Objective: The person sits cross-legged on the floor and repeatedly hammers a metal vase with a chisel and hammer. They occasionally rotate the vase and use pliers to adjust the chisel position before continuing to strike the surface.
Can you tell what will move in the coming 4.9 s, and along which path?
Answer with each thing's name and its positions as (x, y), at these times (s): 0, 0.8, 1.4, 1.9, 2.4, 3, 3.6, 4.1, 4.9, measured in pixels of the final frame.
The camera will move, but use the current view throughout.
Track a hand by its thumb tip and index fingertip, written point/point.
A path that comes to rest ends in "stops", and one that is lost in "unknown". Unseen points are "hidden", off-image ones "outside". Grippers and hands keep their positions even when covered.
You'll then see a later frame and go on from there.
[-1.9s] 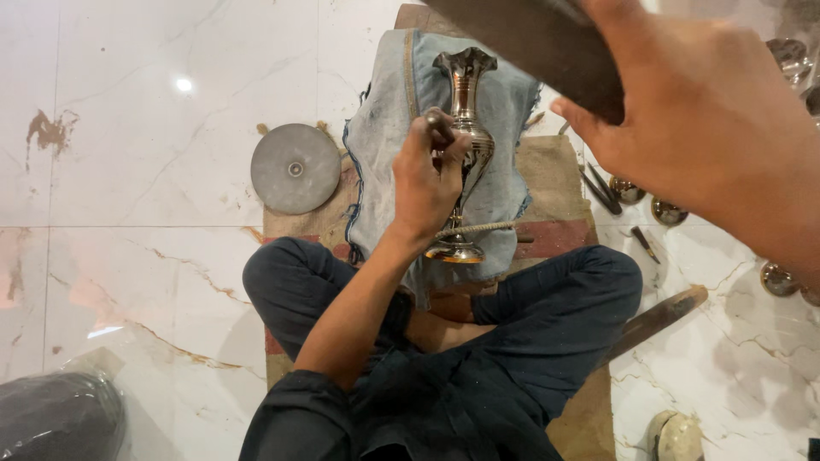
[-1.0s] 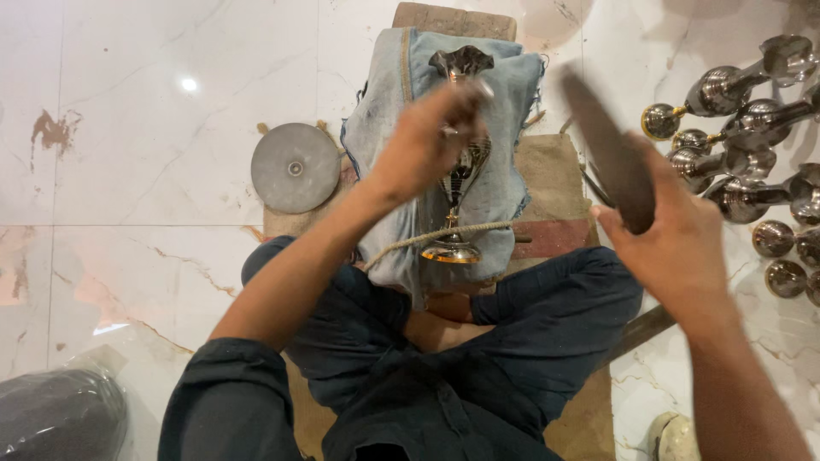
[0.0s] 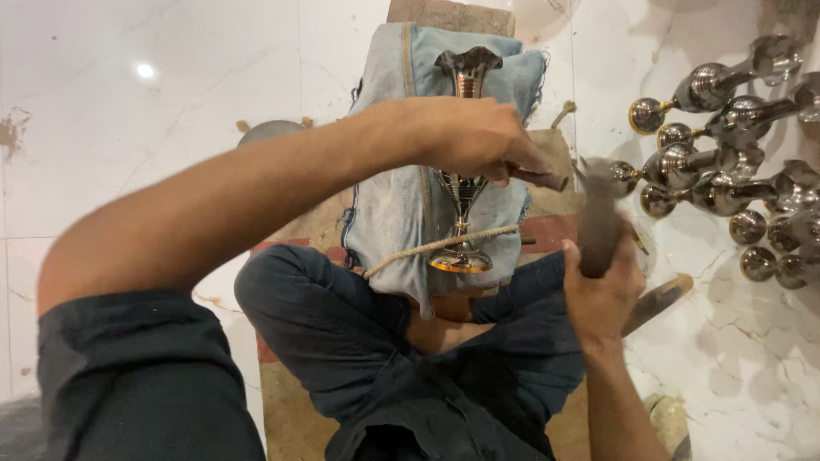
flat wooden mallet stick: (598, 224) (605, 200) (606, 63) (562, 92) (516, 315) (498, 343) stops
small metal chisel: (537, 177) (551, 156) (492, 101) (383, 106) (357, 194) (418, 222) (419, 244) (409, 227) (407, 228)
shiny metal vase with fluted rim: (461, 179) (461, 179) (461, 179) (461, 179) (461, 179) (452, 147) (552, 229) (728, 246) (732, 236)
left hand: (503, 183)/(542, 173) (520, 171)/(570, 149) (500, 133)/(499, 94) (414, 110)/(395, 87) (376, 200)/(380, 195) (432, 229)/(421, 217) (410, 261)/(420, 241) (407, 231)/(410, 220) (406, 237)/(410, 222)
right hand: (568, 251)/(617, 227) (591, 239)/(642, 194) (696, 135)/(675, 30) (605, 146)/(611, 44) (516, 340)/(530, 304) (421, 81)/(426, 79) (575, 209)/(584, 192) (746, 231)/(790, 234) (686, 238)/(719, 236)

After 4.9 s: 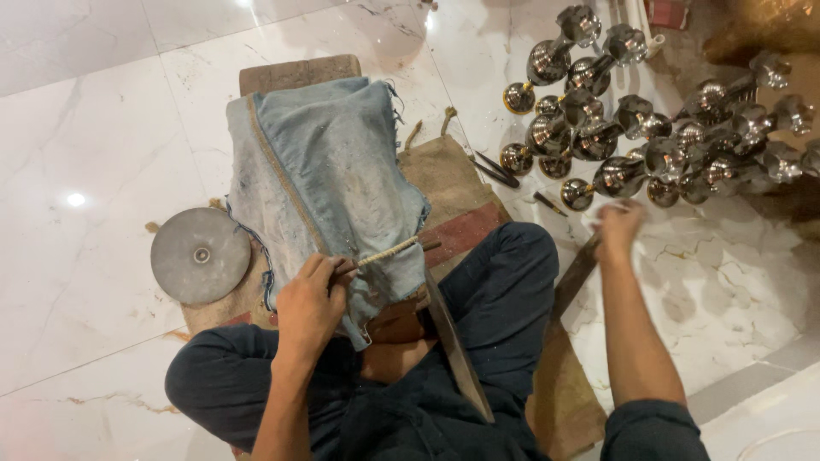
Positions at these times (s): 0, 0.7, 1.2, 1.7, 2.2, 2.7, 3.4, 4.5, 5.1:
small metal chisel: (343, 269) (365, 257) (378, 249) (379, 238) (318, 241) hidden hidden hidden hidden
shiny metal vase with fluted rim: (548, 61) (543, 73) (495, 44) (369, 154) (353, 186) (353, 186) (368, 178) (379, 179) (378, 179)
dark metal plier-like divider: (496, 170) (496, 170) (496, 170) (496, 170) (496, 170) (490, 172) (410, 208) (399, 196) (412, 196)
left hand: (346, 277)/(345, 263) (372, 261)/(367, 254) (383, 248)/(376, 239) (373, 239)/(375, 223) (341, 236)/(320, 226) (312, 217)/(293, 177) (405, 201)/(353, 157) (416, 198)/(366, 159) (416, 201)/(365, 162)
right hand: (602, 191)/(630, 180) (540, 56)/(564, 35) (581, 25)/outside (349, 60)/(340, 55) (448, 127)/(453, 87) (493, 172)/(499, 159) (441, 214)/(431, 177) (444, 185)/(451, 179) (452, 211)/(438, 171)

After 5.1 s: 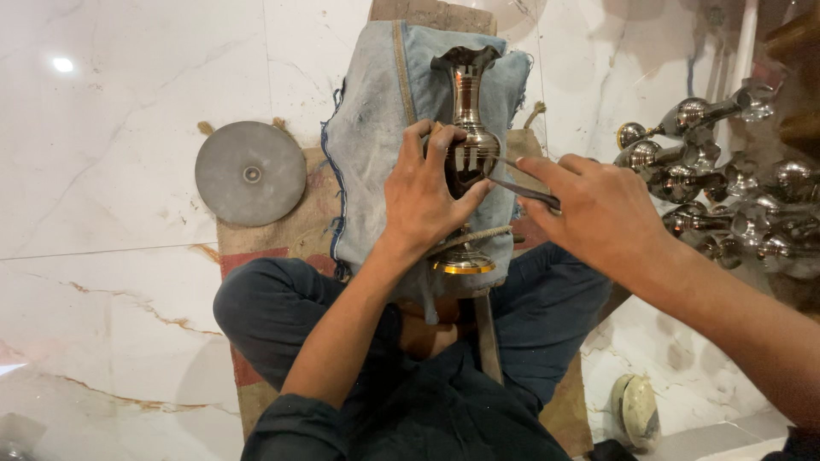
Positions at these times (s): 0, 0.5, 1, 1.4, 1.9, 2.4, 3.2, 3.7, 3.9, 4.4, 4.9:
small metal chisel: hidden hidden (428, 126) (442, 110) (443, 104) hidden hidden (396, 86) hidden hidden hidden
shiny metal vase with fluted rim: (470, 154) (471, 154) (468, 153) (467, 157) (467, 152) (474, 147) (450, 145) (427, 150) (430, 149) (429, 149) (455, 151)
dark metal plier-like divider: (527, 186) (524, 185) (530, 191) (528, 192) (511, 189) (528, 200) (554, 217) (492, 224) (484, 216) (489, 214) (508, 180)
left hand: (488, 186)/(456, 131) (489, 185)/(457, 129) (468, 140)/(436, 94) (468, 123)/(453, 92) (472, 115)/(460, 82) (479, 113)/(470, 78) (469, 91)/(426, 73) (444, 120)/(389, 72) (424, 167)/(407, 108) (425, 175)/(407, 114) (458, 179)/(440, 116)
right hand: (528, 208)/(529, 165) (525, 208)/(526, 163) (519, 207)/(526, 170) (517, 213)/(521, 175) (512, 193)/(523, 199) (496, 208)/(499, 199) (524, 229)/(551, 185) (447, 224)/(466, 198) (440, 224)/(459, 194) (444, 224)/(465, 190) (496, 197)/(487, 154)

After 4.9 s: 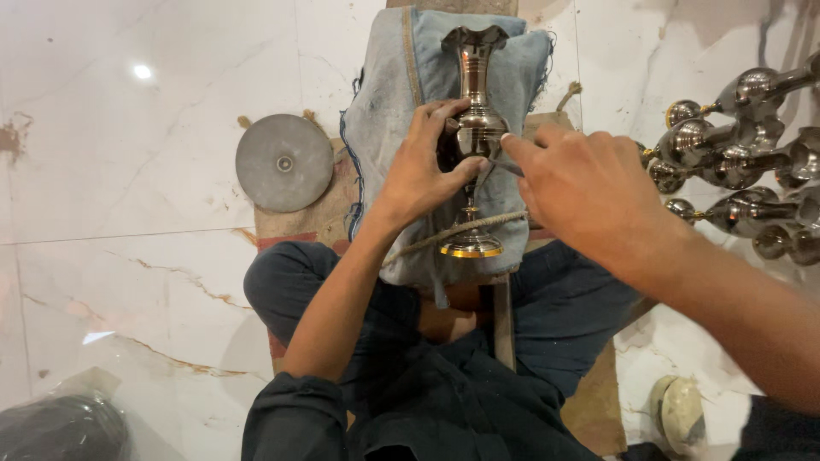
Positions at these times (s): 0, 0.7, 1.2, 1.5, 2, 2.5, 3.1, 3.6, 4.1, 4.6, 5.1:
shiny metal vase with fluted rim: (477, 137) (488, 137) (491, 129) (493, 127) (507, 125) (503, 126) (457, 132) (454, 132) (479, 132) (496, 132) (500, 131)
dark metal plier-like divider: (509, 163) (539, 179) (527, 166) hidden hidden hidden (552, 257) (539, 198) (513, 170) (524, 164) (533, 164)
left hand: (482, 166)/(464, 101) (487, 131)/(488, 84) (493, 123)/(493, 79) (478, 92)/(502, 75) (491, 94)/(514, 76) (496, 77)/(491, 74) (480, 76)/(424, 48) (466, 107)/(431, 70) (490, 164)/(458, 97) (510, 164)/(475, 99) (517, 169)/(479, 99)
right hand: (517, 182)/(508, 138) (531, 198)/(543, 156) (525, 175)/(541, 189) (526, 191)/(539, 195) (513, 204)/(522, 164) (549, 227)/(518, 161) (530, 270)/(559, 236) (528, 210)/(541, 172) (512, 195)/(522, 149) (531, 193)/(541, 145) (539, 192)/(543, 143)

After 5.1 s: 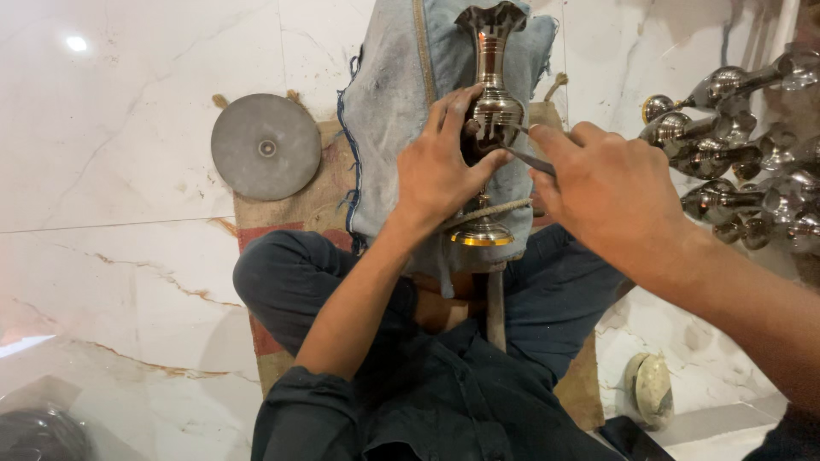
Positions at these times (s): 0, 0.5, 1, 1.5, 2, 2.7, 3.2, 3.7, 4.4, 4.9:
flat wooden mallet stick: (496, 310) (496, 310) (496, 310) (496, 310) (496, 310) (496, 310) (496, 310) (496, 310) (492, 312) (573, 254)
small metal chisel: hidden hidden hidden hidden hidden hidden hidden (424, 252) (170, 309) (394, 102)
shiny metal vase with fluted rim: (493, 119) (490, 119) (494, 118) (495, 116) (494, 119) (486, 118) (477, 124) (471, 126) (487, 134) (487, 134)
dark metal plier-like divider: (529, 152) (544, 162) (530, 169) (535, 168) (549, 158) (546, 170) (565, 169) (543, 179) stops
left hand: (509, 158)/(474, 85) (493, 140)/(477, 81) (494, 140)/(477, 89) (498, 162)/(479, 74) (501, 159)/(487, 79) (467, 161)/(480, 75) (462, 223)/(471, 246) (406, 222)/(424, 242) (192, 291)/(197, 284) (428, 130)/(419, 89)
right hand: (534, 181)/(540, 131) (539, 179)/(549, 139) (528, 178)/(538, 182) (539, 170)/(554, 133) (548, 170)/(542, 127) (544, 180)/(511, 154) (541, 155)/(545, 129) (526, 185)/(535, 155) (462, 289)/(483, 256) (521, 262)/(550, 226)

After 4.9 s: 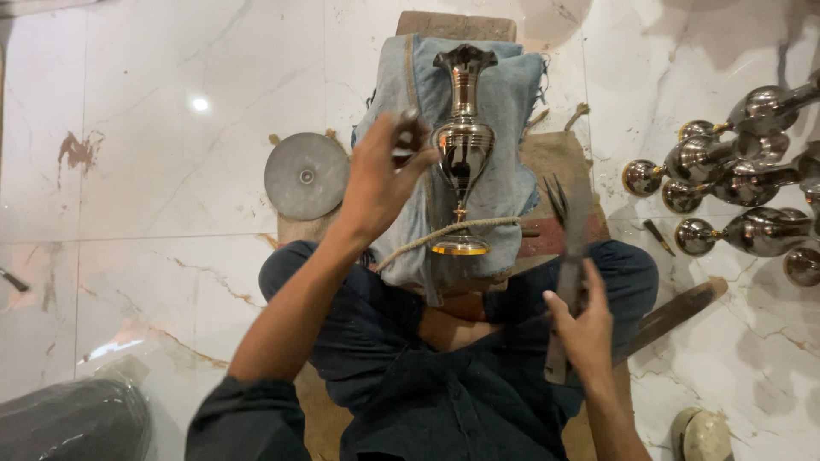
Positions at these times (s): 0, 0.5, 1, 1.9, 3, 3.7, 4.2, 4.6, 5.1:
flat wooden mallet stick: (571, 275) (625, 211) (636, 139) (598, 142) (596, 171) (501, 99) (504, 83) (476, 47) (535, 91)
small metal chisel: (406, 134) (511, 133) (485, 126) (487, 129) (529, 140) (438, 141) (418, 137) (414, 147) (438, 141)
left hand: (437, 158)/(429, 122) (493, 157)/(528, 113) (486, 154)/(494, 123) (479, 150)/(493, 125) (503, 159)/(538, 130) (465, 141)/(451, 134) (456, 136)/(433, 127) (452, 144)/(430, 137) (468, 139)/(450, 128)
right hand: (550, 293)/(584, 257) (580, 262)/(633, 224) (628, 193)/(652, 107) (641, 187)/(637, 116) (606, 222)/(671, 167) (621, 130)/(509, 61) (640, 142)/(558, 59) (589, 134)/(496, 51) (618, 103)/(522, 65)

